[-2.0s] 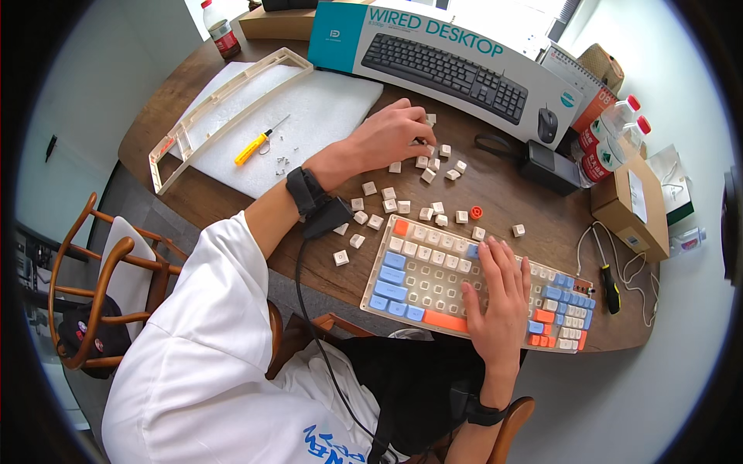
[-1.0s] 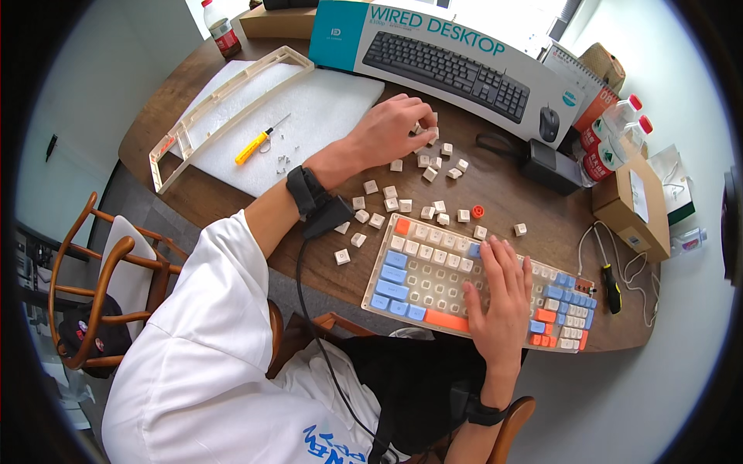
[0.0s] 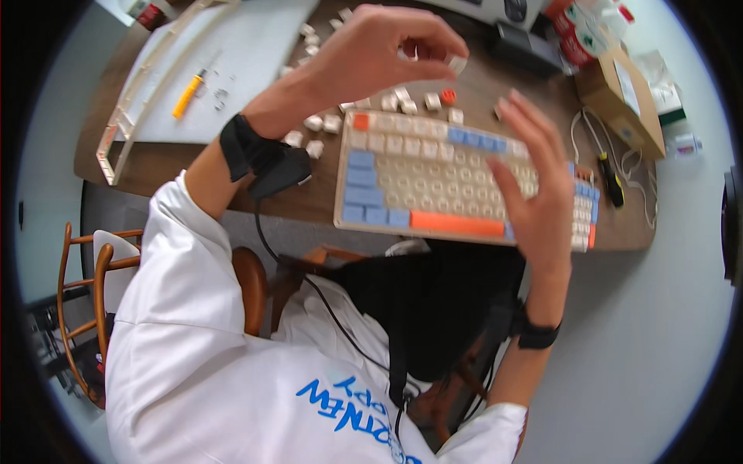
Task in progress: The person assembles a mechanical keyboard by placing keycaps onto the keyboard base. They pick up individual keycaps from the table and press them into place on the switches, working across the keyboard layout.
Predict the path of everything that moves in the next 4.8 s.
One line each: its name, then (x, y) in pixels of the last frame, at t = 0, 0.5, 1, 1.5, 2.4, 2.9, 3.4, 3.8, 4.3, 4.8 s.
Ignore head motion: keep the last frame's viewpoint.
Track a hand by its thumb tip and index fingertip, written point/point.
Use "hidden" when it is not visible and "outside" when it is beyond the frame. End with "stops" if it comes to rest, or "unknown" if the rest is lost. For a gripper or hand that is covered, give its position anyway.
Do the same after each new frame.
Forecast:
white keycap: (457, 64) (481, 142) (463, 156) stops
white keycap: (374, 55) (374, 55) (374, 55) (374, 55) (388, 52) (401, 55) (460, 163) (486, 163) (478, 159) (478, 160)
left hand: (448, 74)/(460, 55) (460, 145)/(464, 129) (440, 130)/(439, 122) (438, 146)/(439, 135) (380, 48)/(378, 38) (422, 75)/(423, 59) (454, 173)/(481, 127) (447, 146)/(460, 126) (446, 147)/(456, 134) (446, 155)/(454, 138)
right hand: (492, 159)/(502, 106) (473, 151)/(477, 118) (468, 166)/(468, 143) (468, 168)/(465, 139) (486, 184)/(473, 145) (494, 175)/(487, 141) (468, 176)/(466, 154) (488, 169)/(488, 152) (489, 171)/(481, 154) (479, 164)/(481, 158)

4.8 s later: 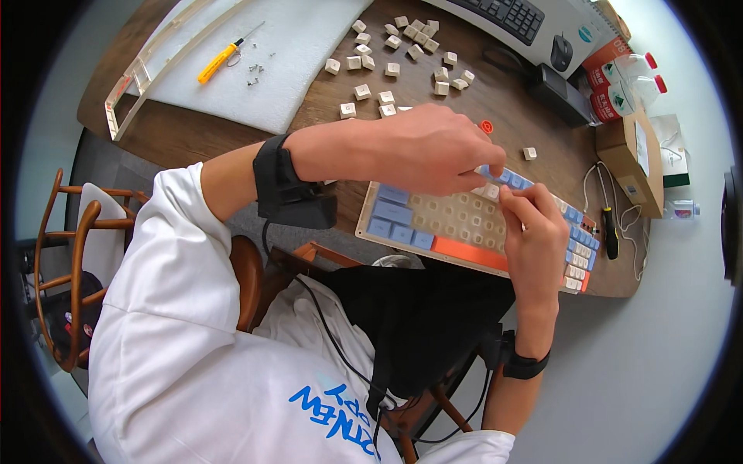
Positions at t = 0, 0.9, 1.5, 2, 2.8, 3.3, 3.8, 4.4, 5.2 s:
left hand: (475, 185)/(485, 170) (475, 183)/(484, 172) (474, 185)/(480, 176) (475, 181)/(480, 174) (466, 79)/(461, 78) (434, 45)/(429, 50) (399, 70)/(403, 77) (380, 30)/(380, 29) (362, 27)/(361, 22)
right hand: (502, 198)/(505, 193) (503, 213)/(505, 188) (503, 222)/(502, 192) (501, 224)/(497, 193) (508, 231)/(503, 219) (503, 233)/(499, 226) stops

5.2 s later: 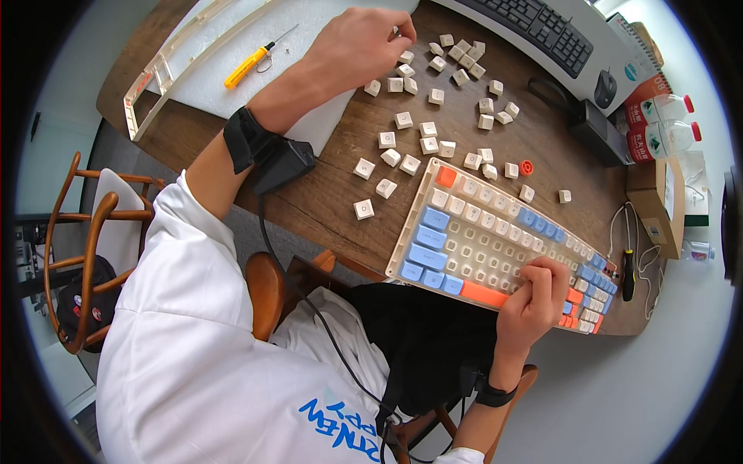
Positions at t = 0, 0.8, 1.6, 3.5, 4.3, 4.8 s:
left hand: (405, 42)/(403, 36) (405, 52)/(400, 46) (452, 40)/(455, 33) (531, 236)/(542, 222) (533, 231)/(537, 217) (529, 229)/(534, 218)
right hand: (531, 277)/(525, 274) (530, 279)/(525, 274) (522, 270)/(522, 269) (556, 265)/(564, 250) (551, 263)/(550, 254) (551, 262)/(548, 255)

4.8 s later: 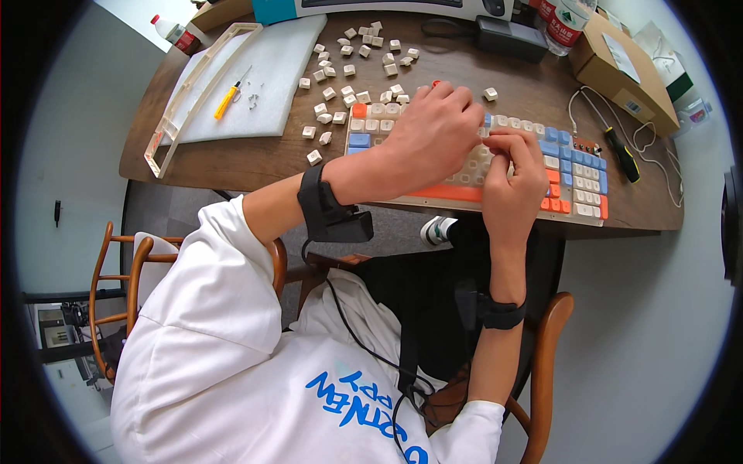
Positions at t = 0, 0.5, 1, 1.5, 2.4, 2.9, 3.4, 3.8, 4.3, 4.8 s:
white keycap: (490, 94) (490, 94) (490, 94) (494, 101) (491, 135) (492, 136) (494, 137) (502, 140) (493, 139) (493, 139)
left hand: (471, 135)/(468, 123) (473, 136)/(472, 128) (331, 123)/(342, 104) (366, 170)/(377, 155) (360, 167)/(382, 162) (360, 172)/(380, 164) (367, 175)/(383, 166) (373, 175)/(384, 167) stops
right hand: (501, 152)/(490, 143) (499, 154)/(489, 147) (506, 138)/(501, 125) (496, 97)/(497, 90) (498, 145)/(498, 132) (501, 146)/(501, 134) (498, 144)/(507, 139) (506, 148)/(511, 141) (506, 130)/(505, 121) (405, 45)/(403, 40)

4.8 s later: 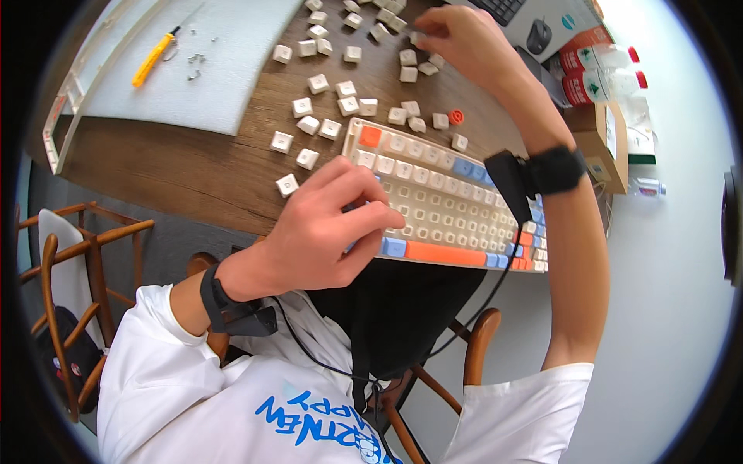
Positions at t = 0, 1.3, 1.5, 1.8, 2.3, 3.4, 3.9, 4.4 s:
white keycap: (416, 37) (506, 200) (504, 197) (505, 200) (505, 202) (506, 202) (506, 201) (500, 200)
right hand: (424, 38)/(421, 29) (502, 205)/(505, 194) (500, 203)/(501, 195) (501, 199)/(502, 194) (500, 200)/(502, 199) (506, 204)/(507, 196) (504, 205)/(511, 202) (507, 205)/(513, 200)

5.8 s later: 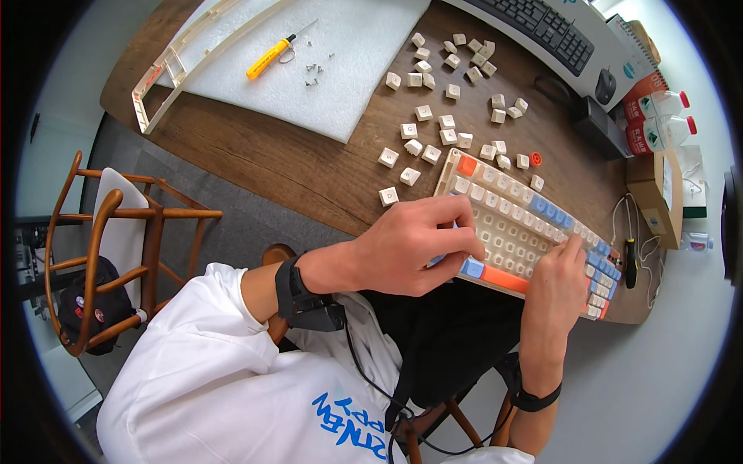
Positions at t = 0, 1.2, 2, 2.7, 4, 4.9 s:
left hand: (456, 251)/(477, 255) (449, 263)/(466, 267) (448, 259)/(468, 265) (448, 257)/(468, 261) (448, 255)/(472, 252) (452, 260)/(468, 261)

